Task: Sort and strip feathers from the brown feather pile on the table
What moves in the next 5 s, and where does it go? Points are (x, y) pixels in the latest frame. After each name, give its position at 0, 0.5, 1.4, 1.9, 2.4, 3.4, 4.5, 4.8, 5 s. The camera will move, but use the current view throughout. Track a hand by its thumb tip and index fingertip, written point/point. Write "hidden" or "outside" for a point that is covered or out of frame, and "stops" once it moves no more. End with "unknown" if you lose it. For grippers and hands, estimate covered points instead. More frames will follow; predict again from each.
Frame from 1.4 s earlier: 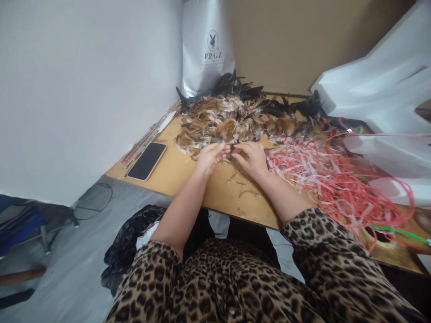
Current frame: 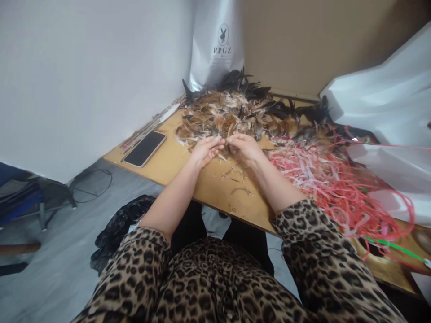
left hand: (220, 139)/(221, 139) (224, 143)/(226, 143) (220, 137)/(220, 139) (213, 134)/(214, 134) (223, 141)/(224, 142) (225, 143)/(225, 145) (214, 134)/(215, 134) stops
right hand: (227, 139)/(229, 141) (225, 140)/(226, 141) (226, 147)/(227, 149) (225, 158)/(225, 159) (228, 139)/(232, 143) (232, 134)/(235, 138) (229, 141)/(230, 144) stops

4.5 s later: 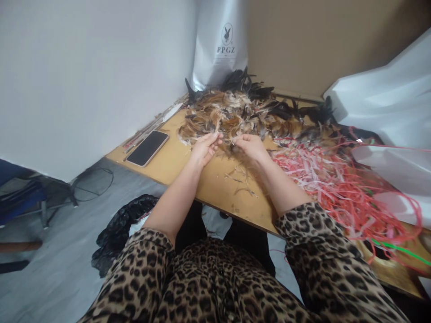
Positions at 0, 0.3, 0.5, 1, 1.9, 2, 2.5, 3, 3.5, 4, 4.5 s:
left hand: (218, 134)/(219, 134) (221, 137)/(222, 136) (220, 137)/(221, 136) (222, 139)/(224, 138) (229, 143)/(229, 145) (230, 143)/(229, 146) (231, 145)/(230, 147) (221, 136)/(221, 137) (223, 138)/(223, 138) (220, 136)/(220, 136) (226, 140)/(227, 141)
right hand: (233, 141)/(233, 144) (228, 144)/(230, 148) (230, 142)/(232, 147) (229, 148)/(230, 149) (229, 140)/(232, 141) (229, 141)/(232, 142) (228, 140)/(233, 144) (247, 141)/(246, 142) (239, 149)/(237, 149) (239, 139)/(242, 140) (231, 138)/(232, 140)

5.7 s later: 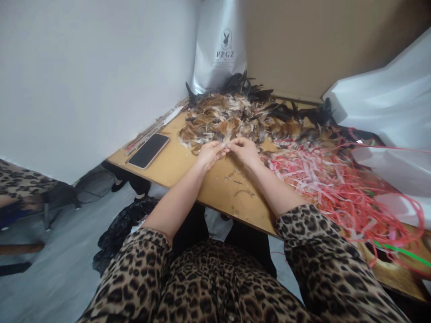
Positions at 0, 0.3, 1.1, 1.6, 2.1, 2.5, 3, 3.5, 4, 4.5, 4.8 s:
left hand: (226, 145)/(226, 146) (228, 145)/(226, 146) (230, 148)/(230, 149) (233, 150)/(233, 151) (229, 145)/(229, 147) (228, 145)/(228, 146) (214, 136)/(215, 135) (219, 139)/(221, 138) (219, 140)/(221, 139) (228, 147)/(230, 147) (228, 148)/(230, 147)
right hand: (226, 145)/(229, 145) (227, 144)/(230, 145) (228, 143)/(233, 146) (228, 143)/(235, 148) (225, 147)/(228, 144) (227, 149)/(227, 146) (242, 140)/(241, 141) (244, 145)/(242, 142) (246, 138)/(246, 139) (235, 136)/(238, 137) (234, 136)/(236, 138)

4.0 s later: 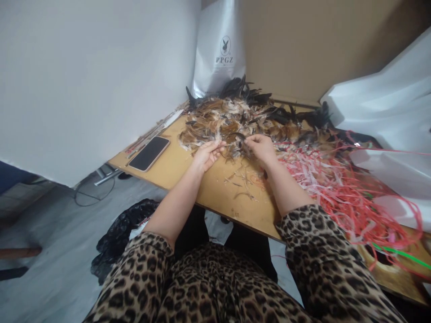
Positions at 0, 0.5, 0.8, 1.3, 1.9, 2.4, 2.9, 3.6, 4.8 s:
left hand: (219, 143)/(221, 142) (227, 150)/(229, 150) (227, 151)/(230, 150) (228, 152)/(230, 151) (225, 150)/(228, 147) (227, 149)/(229, 148) (230, 150)/(230, 152) (222, 143)/(223, 144) (224, 146)/(225, 146)
right hand: (245, 141)/(246, 143) (235, 139)/(237, 140) (233, 140)/(235, 142) (235, 139)/(237, 142) (233, 143)/(231, 144) (232, 142)/(235, 145) (230, 144)/(233, 147) (251, 136)/(251, 138) (238, 139)/(242, 143)

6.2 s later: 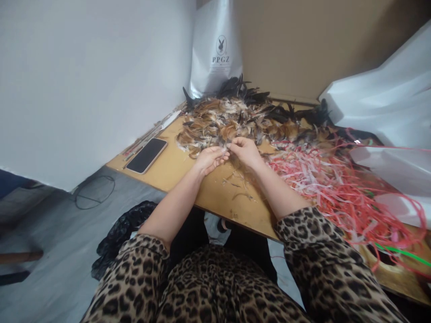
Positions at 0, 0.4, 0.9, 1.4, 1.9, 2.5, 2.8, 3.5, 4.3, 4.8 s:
left hand: (227, 150)/(227, 152) (229, 151)/(229, 153) (216, 141)/(217, 142) (221, 145)/(221, 146) (223, 149)/(225, 148) (222, 149)/(224, 148) (223, 150)/(225, 149) (226, 150)/(227, 151) (230, 152)/(230, 154) (222, 146)/(223, 148)
right hand: (227, 145)/(232, 149) (226, 146)/(231, 149) (236, 150)/(235, 151) (239, 147)/(237, 149) (231, 142)/(234, 144) (230, 144)/(228, 142) (229, 145)/(230, 145) (226, 145)/(229, 146) (225, 147)/(230, 151) (237, 148)/(237, 149)

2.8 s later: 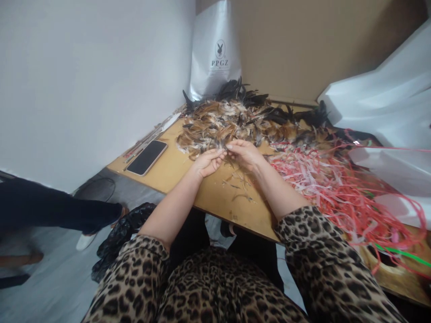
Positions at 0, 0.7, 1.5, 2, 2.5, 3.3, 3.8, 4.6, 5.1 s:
right hand: (228, 147)/(229, 147) (225, 147)/(228, 148) (224, 148)/(229, 152) (236, 149)/(236, 151) (238, 154)/(238, 156) (224, 146)/(228, 148) (225, 150)/(229, 150) (226, 144)/(229, 150) (225, 146)/(230, 151)

